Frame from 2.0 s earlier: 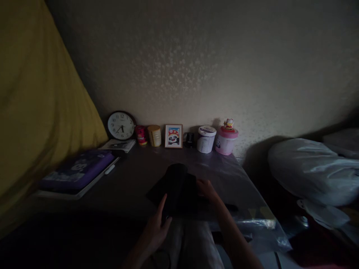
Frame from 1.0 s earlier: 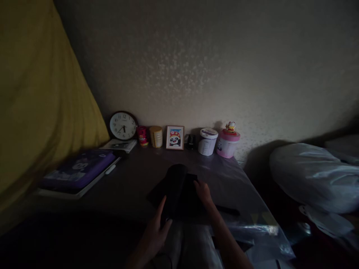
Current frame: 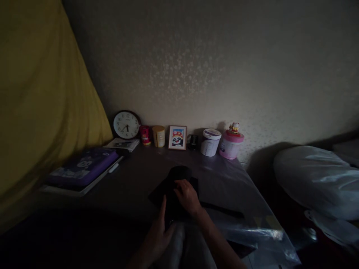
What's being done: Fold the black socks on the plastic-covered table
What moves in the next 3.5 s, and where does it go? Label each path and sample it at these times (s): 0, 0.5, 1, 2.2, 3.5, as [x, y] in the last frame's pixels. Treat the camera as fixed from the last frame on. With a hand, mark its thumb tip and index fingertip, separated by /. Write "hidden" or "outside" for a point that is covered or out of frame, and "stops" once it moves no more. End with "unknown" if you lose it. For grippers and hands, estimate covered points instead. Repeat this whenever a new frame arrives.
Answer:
right hand: [177, 189]/[174, 184] [180, 191]/[174, 187] [202, 183]/[198, 183] [188, 178]/[188, 180] [186, 182]/[182, 178]

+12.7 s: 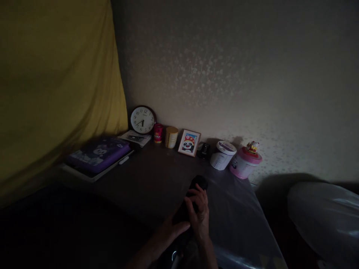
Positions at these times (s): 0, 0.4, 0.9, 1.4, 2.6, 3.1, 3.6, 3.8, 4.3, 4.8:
black folding umbrella: [187, 208] [186, 206] [186, 208] [189, 204] [188, 202] [186, 205] [180, 205] [179, 205] stops
left hand: [189, 223]/[190, 206] [187, 224]/[187, 198] [187, 229]/[182, 206] [188, 215]/[188, 209] [187, 212]/[186, 202] unknown
right hand: [188, 198]/[187, 203] [187, 197]/[185, 203] [181, 200]/[178, 190] unknown

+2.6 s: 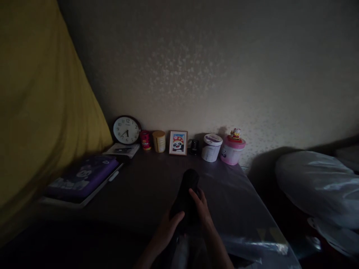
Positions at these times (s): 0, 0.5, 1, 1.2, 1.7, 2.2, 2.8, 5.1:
black folding umbrella: [185, 200] [184, 204] [179, 205] [178, 205] [177, 204] [176, 203] [187, 200] [198, 197]
right hand: [191, 188]/[194, 185] [193, 200]/[194, 190] [186, 202]/[193, 191] [184, 202]/[192, 191] [206, 201]/[204, 196] [208, 203]/[205, 199] [211, 204]/[205, 200] unknown

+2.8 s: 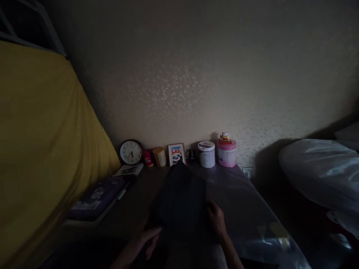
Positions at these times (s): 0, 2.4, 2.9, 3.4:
black folding umbrella: [180, 203] [190, 199] [189, 202] [191, 207]
left hand: [162, 225]/[157, 243] [177, 219]/[176, 237] [178, 217]/[177, 221] [180, 229]/[173, 209]

